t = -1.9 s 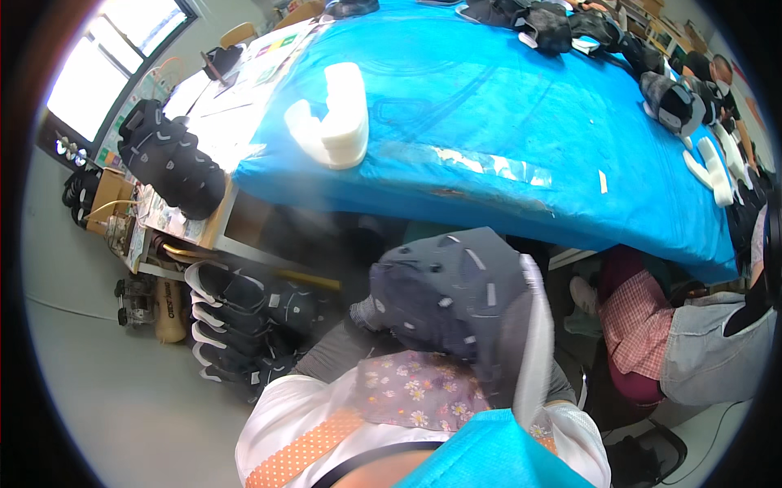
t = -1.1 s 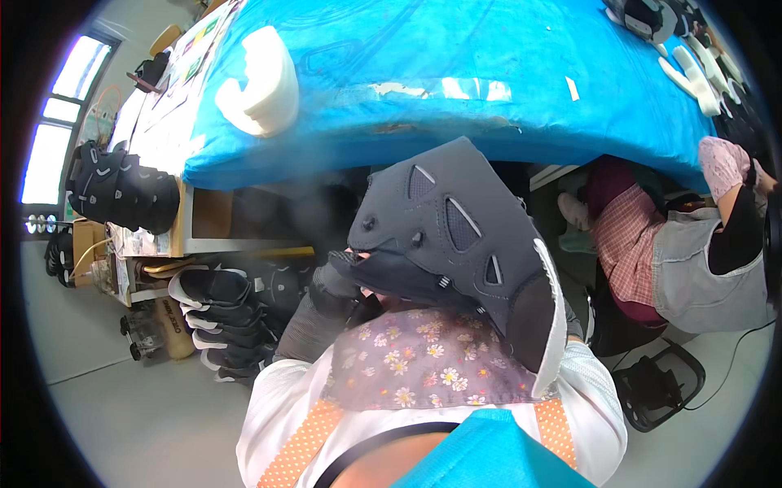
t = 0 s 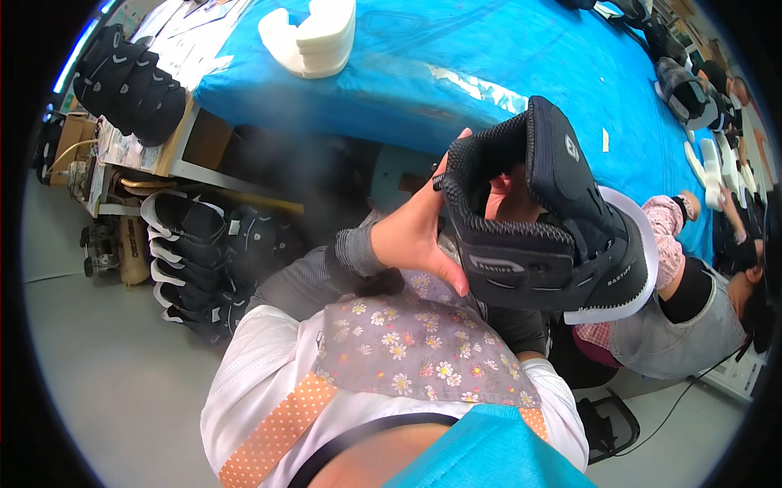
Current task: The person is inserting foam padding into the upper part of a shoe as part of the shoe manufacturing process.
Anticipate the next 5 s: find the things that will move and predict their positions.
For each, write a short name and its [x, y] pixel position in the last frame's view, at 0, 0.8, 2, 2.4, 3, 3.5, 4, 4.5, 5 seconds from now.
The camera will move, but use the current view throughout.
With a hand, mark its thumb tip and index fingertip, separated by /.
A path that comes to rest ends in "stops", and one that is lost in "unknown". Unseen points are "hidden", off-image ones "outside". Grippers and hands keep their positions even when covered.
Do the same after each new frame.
black padded shoe upper with white toe edge: [544, 220] [504, 158] [485, 163] [486, 154] hidden hidden [104, 39] [95, 49] [99, 54]
left hand: [460, 297]/[480, 146] [456, 197]/[423, 105] [435, 185]/[421, 130] [417, 194]/[402, 161] unknown
right hand: [492, 170]/[493, 149] [509, 200]/[466, 167] [473, 182]/[480, 153] [482, 190]/[468, 158] [461, 209]/[453, 205] [442, 213]/[435, 213] [449, 216]/[443, 218] [442, 221]/[436, 223] [441, 219]/[436, 221]

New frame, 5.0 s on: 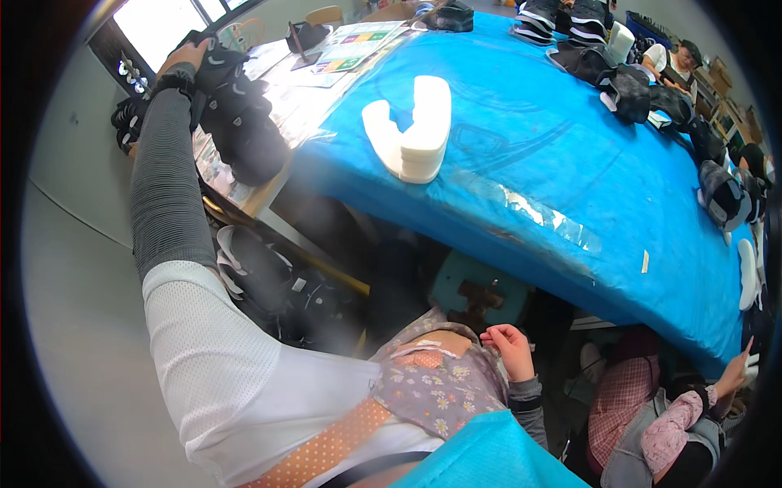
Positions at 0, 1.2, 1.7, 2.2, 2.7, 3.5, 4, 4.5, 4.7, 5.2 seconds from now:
black padded shoe upper with white toe edge: [214, 67] hidden hidden [175, 142] [181, 242] [245, 341] [249, 366] [269, 359] [228, 369] [237, 332]
stack of black shoe uppers: [247, 134] hidden hidden [239, 170] [237, 221] [277, 270] [298, 309] [314, 304] [304, 328] [309, 341]
right hand: [492, 327]/[487, 328] [491, 336]/[485, 336] [486, 333]/[481, 332] [493, 333]/[488, 334] [438, 300]/[433, 295] [317, 151]/[306, 161] [313, 266]/[314, 248] [338, 274]/[340, 264] [329, 299]/[326, 295] [339, 325]/[340, 330]

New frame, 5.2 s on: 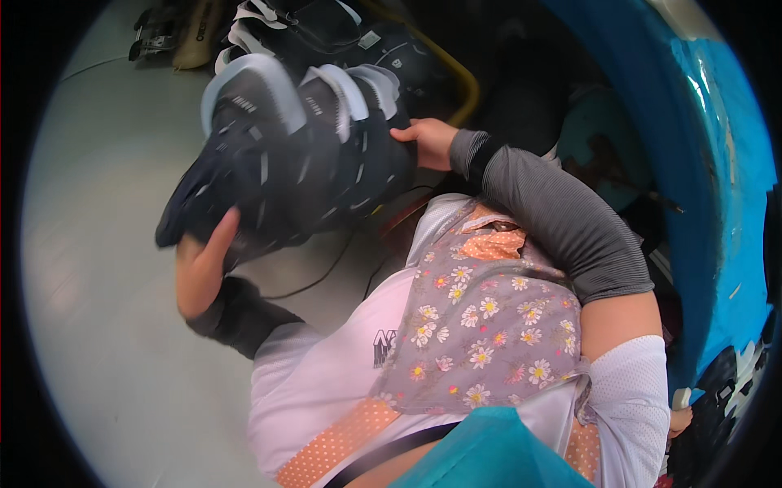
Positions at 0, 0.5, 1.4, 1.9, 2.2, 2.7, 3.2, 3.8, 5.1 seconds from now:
black padded shoe upper with white toe edge: [232, 165] [290, 152] [294, 161] [297, 159] [274, 181] stops
stack of black shoe uppers: [342, 146] [362, 148] [371, 147] [368, 138] [361, 127] [361, 115] [332, 135] stops
left hand: [228, 209]/[225, 188] [285, 176]/[288, 156] [289, 151]/[281, 157] [292, 150]/[279, 164] [388, 159]/[383, 141] [401, 148]/[399, 124] [496, 58]/[503, 43] unknown
right hand: [388, 127]/[387, 128] [377, 133]/[390, 105] [447, 166]/[446, 149] [517, 169]/[510, 156] [553, 190]/[547, 179] [567, 195]/[558, 184] [599, 218]/[592, 202] [598, 230]/[594, 214] [703, 152]/[711, 133]

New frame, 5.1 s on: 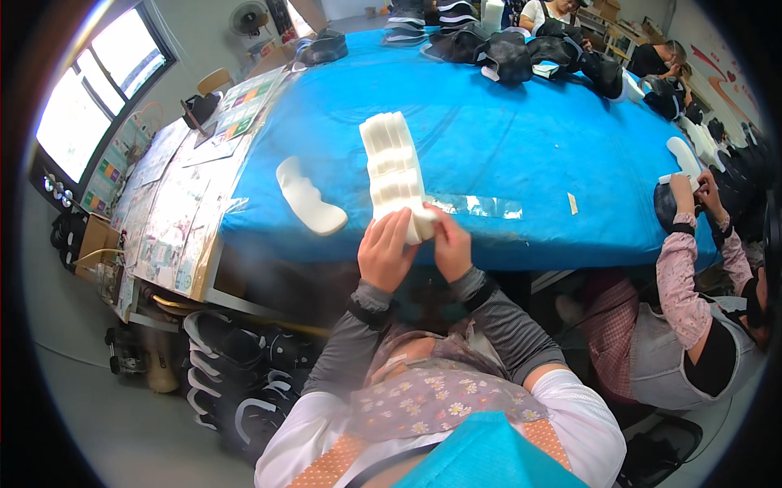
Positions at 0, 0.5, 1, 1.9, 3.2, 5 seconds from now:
stack of white foam pads: [393, 171] [410, 179] [420, 186] [336, 159] stops
white wavy foam pad: [418, 220] [496, 183] [538, 199] [467, 209] [453, 226] [475, 88]
left hand: [413, 238]/[409, 207] [397, 236]/[390, 213] [389, 241]/[386, 220] [392, 214]/[379, 163] [455, 261]/[460, 229] [406, 214]/[405, 196]
right hand: [440, 216]/[434, 203] [551, 193]/[542, 183] [607, 221]/[605, 207] [563, 216]/[549, 204] [464, 258]/[475, 205] [483, 75]/[490, 74]

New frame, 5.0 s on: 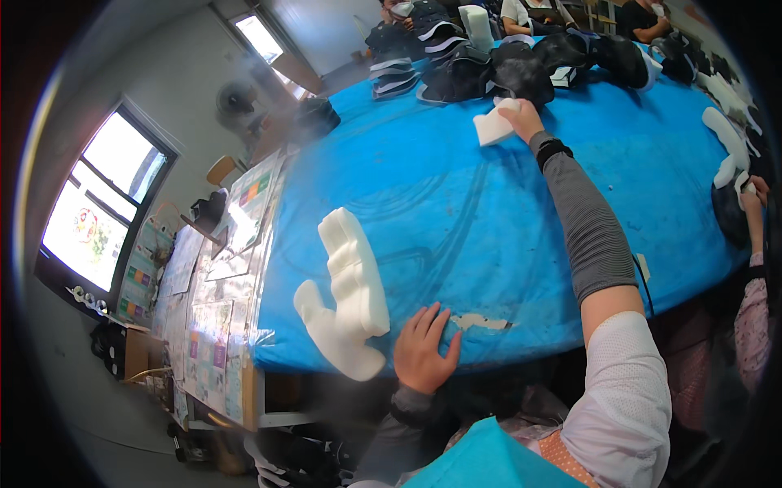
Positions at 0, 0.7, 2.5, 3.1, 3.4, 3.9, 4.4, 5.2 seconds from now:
white wavy foam pad: [495, 124] [506, 145] [600, 330] [502, 344] [509, 360] [537, 359] stops
black shoe upper with grey lining: [522, 76] [511, 80] [513, 348] [503, 399] [504, 401] [508, 388] stops
left hand: [454, 330]/[447, 310] [449, 332]/[443, 313] [463, 324]/[438, 301] [488, 353]/[469, 329] [486, 352]/[469, 328] [496, 356]/[475, 328] [503, 361]/[477, 326] [509, 366]/[479, 327]
right hand: [499, 106]/[506, 100] [508, 144]/[515, 132] [634, 336]/[616, 316] [588, 367]/[567, 325] [563, 370]/[560, 337] [559, 378]/[567, 348] stops

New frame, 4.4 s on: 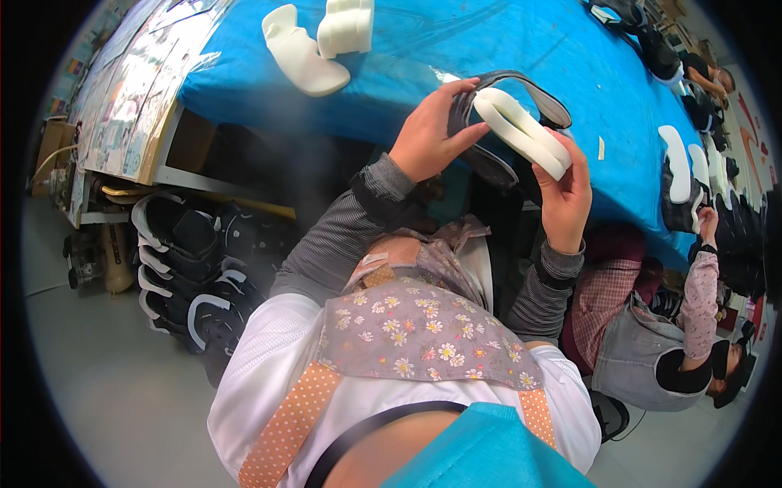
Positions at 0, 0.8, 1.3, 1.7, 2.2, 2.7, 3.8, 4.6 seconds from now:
white wavy foam pad: [522, 132] [522, 131] [511, 124] [520, 113] [511, 107] [502, 103] [511, 108] [522, 110]
black shoe upper with grey lining: [497, 134] [500, 134] [515, 136] [530, 134] [540, 134] [537, 134] [535, 138] [540, 142]
left hand: [482, 126]/[469, 83] [490, 129]/[472, 83] [496, 97]/[491, 57] [499, 89]/[495, 61] [495, 68]/[507, 40] [498, 72]/[500, 55] [502, 88]/[532, 72] [526, 103]/[559, 83]
right hand: [534, 160]/[553, 132] [535, 159]/[554, 131] [527, 153]/[547, 121] [533, 143]/[563, 116] [525, 149]/[546, 119] [524, 145]/[538, 114] [525, 139]/[547, 122] [523, 139]/[545, 118]

